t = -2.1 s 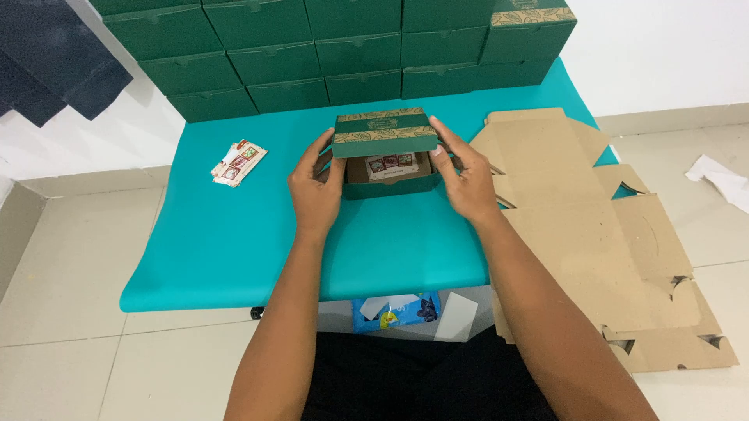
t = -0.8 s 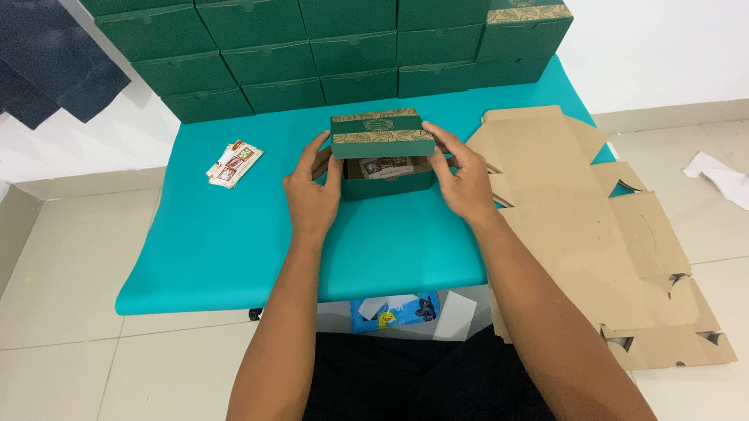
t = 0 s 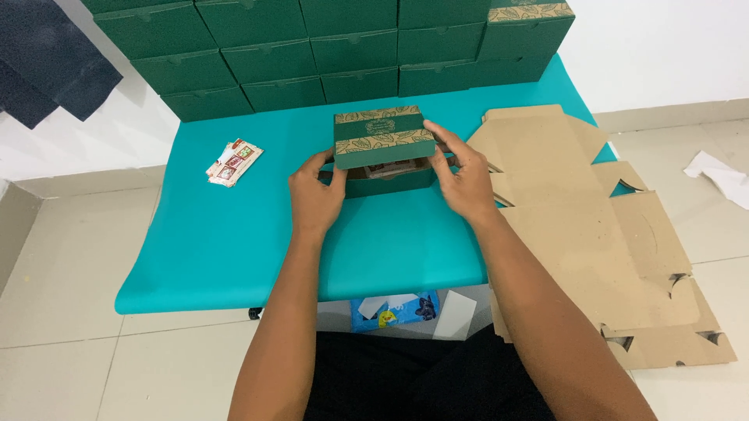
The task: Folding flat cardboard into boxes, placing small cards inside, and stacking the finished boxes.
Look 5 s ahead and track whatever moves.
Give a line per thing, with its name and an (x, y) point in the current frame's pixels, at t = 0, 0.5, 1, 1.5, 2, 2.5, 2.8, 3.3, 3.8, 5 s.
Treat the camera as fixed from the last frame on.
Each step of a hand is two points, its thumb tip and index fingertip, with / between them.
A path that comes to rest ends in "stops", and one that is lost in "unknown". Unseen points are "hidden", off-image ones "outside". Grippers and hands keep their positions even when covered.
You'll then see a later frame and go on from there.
green cardboard box with gold trim: (384, 150) (381, 145) (378, 145) (377, 144) (379, 143) (382, 138) (396, 120) outside outside outside
left hand: (341, 160)/(338, 146) (366, 161)/(336, 129) (362, 159)/(336, 130) (360, 160)/(352, 135) (362, 169)/(348, 139) (363, 165)/(334, 135) (369, 164)/(342, 120) (373, 183)/(360, 154) (380, 186)/(366, 163) (370, 180)/(364, 167)
right hand: (432, 144)/(425, 121) (425, 155)/(422, 119) (420, 151)/(419, 129) (420, 153)/(416, 138) (413, 163)/(414, 144) (418, 151)/(418, 137) (426, 142)/(424, 125) (608, 45)/(611, 15) outside (495, 238)/(502, 220)

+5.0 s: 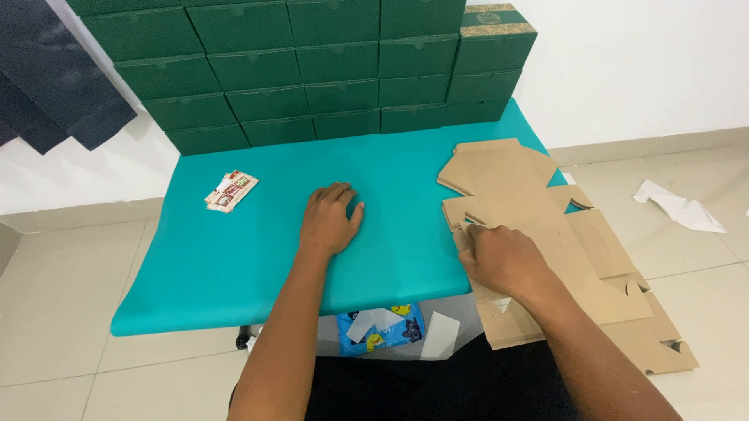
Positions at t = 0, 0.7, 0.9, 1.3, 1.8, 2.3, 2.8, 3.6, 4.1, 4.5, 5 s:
green cardboard box with brown inside: (538, 236) (539, 239) (539, 237) (555, 185) (366, 174) (347, 165) (342, 169) (347, 174) (353, 166) (361, 156) (358, 154)
left hand: (359, 205)/(353, 195) (358, 205)/(352, 194) (358, 205)/(352, 194) (357, 204)/(349, 190) (350, 189)/(302, 153) (351, 192)/(341, 189) (338, 193)/(333, 184) (321, 226)/(318, 197) (335, 200)/(339, 196) (359, 189)/(365, 187) (354, 184)/(359, 183)
right hand: (472, 254)/(478, 239) (498, 244)/(495, 232) (517, 233)/(513, 222) (582, 168)/(577, 157) (404, 194)/(384, 192) (391, 186)/(390, 175) (397, 181)/(396, 180) (398, 182)/(396, 180) (393, 187)/(391, 182) stops

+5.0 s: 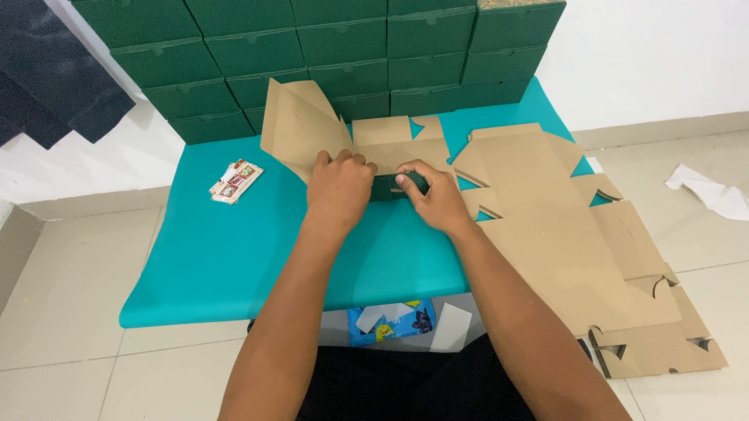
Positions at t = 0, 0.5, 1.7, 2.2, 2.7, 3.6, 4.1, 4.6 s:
green cardboard box with brown inside: (357, 146) (355, 153) (358, 149) (360, 150) (361, 151) (360, 152) (364, 153) (369, 158)
left hand: (360, 175)/(365, 174) (349, 178)/(351, 175) (361, 173)/(368, 157) (362, 179)/(371, 169) (375, 181)/(387, 171) (382, 191)/(393, 176) (377, 193)/(389, 186) (379, 196)/(389, 201)
right hand: (404, 178)/(398, 175) (404, 177)/(397, 174) (456, 150)/(445, 137) (411, 174)/(403, 152) (413, 164)/(413, 162) (398, 180)/(398, 177) (410, 166)/(414, 149) (419, 158)/(418, 139)

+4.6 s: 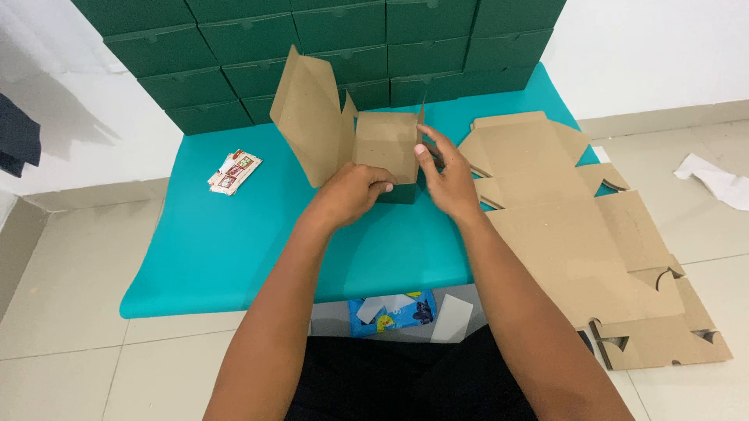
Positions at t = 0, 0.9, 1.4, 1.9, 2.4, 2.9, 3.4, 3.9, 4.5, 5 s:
green cardboard box with brown inside: (369, 146) (342, 145) (338, 138) (343, 137) (374, 130) (372, 124) (370, 126) (365, 133) (359, 139) (358, 143)
left hand: (379, 185)/(390, 191) (396, 186)/(400, 160) (367, 193)/(379, 179) (360, 194)/(370, 194) (344, 185)/(351, 175) (347, 185)/(342, 183) (337, 181)/(333, 179) (328, 176)/(322, 177) (338, 179)/(333, 183) (336, 179)/(334, 175)
right hand: (420, 146)/(419, 126) (410, 159)/(401, 142) (413, 180)/(390, 170) (398, 174)/(387, 168) (384, 169)/(385, 166) (375, 180)/(361, 174) (406, 177)/(400, 173) (376, 169)/(376, 176) (370, 167)/(368, 177) (397, 186)/(362, 148)

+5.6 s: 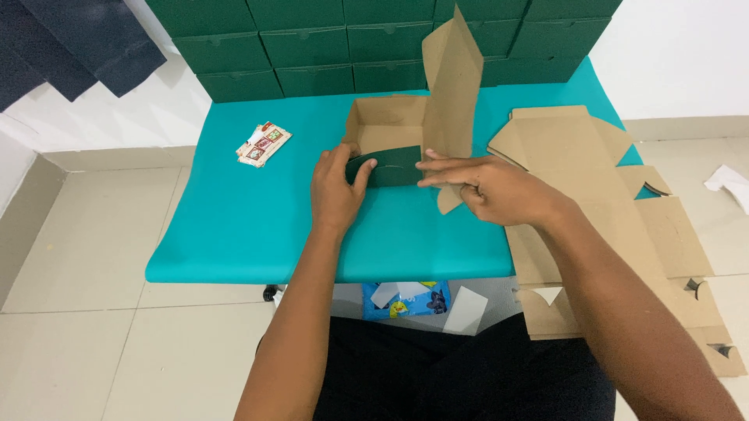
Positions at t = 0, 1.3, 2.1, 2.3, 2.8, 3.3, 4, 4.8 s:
green cardboard box with brown inside: (401, 134) (396, 123) (392, 125) (393, 125) (399, 138) (406, 159) (402, 158) (404, 149)
left hand: (371, 160)/(359, 155) (381, 167)/(377, 164) (381, 167)/(382, 163) (380, 163)/(376, 151) (365, 152)/(338, 122) (356, 146)/(305, 112) (359, 155)/(354, 128) (377, 167)/(359, 127)
right hand: (472, 186)/(421, 180) (414, 158)/(405, 155) (410, 161)/(396, 149) (420, 157)/(400, 149) (464, 132)/(448, 124) (456, 117)/(445, 104) (447, 149)/(440, 120) (441, 176)/(443, 136)

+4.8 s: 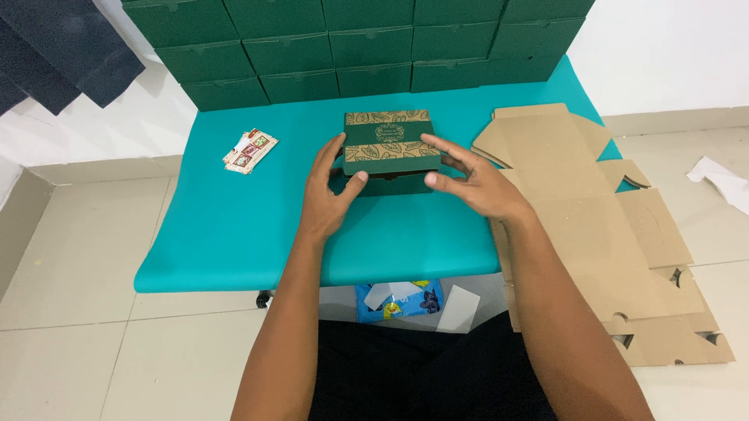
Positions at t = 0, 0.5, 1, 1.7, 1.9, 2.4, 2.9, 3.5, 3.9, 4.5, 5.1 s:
green cardboard box with brown inside: (390, 152) (391, 151) (390, 151) (387, 135) (389, 134) (388, 135) (390, 136) (395, 134) (387, 146) (393, 149) (393, 148)
small printed card: (253, 152) (253, 152) (253, 152) (253, 152) (253, 152) (250, 153) (385, 143) (388, 162) stops
left hand: (364, 171)/(344, 131) (367, 164)/(359, 137) (369, 167)/(350, 133) (329, 152)/(311, 137) (261, 154)/(240, 141) (241, 164)/(233, 155) (374, 138)/(374, 129) (360, 112)/(352, 103) (334, 130)/(334, 119) (350, 146)/(345, 129) (347, 149)/(345, 136)
right hand: (427, 178)/(428, 138) (423, 166)/(422, 139) (429, 163)/(425, 138) (437, 65)/(434, 74) (433, 58)/(426, 71) (432, 54)/(425, 71) (436, 60)/(427, 74) (432, 71)/(424, 80) (434, 131)/(444, 102) (437, 146)/(439, 113) (442, 145)/(435, 112)

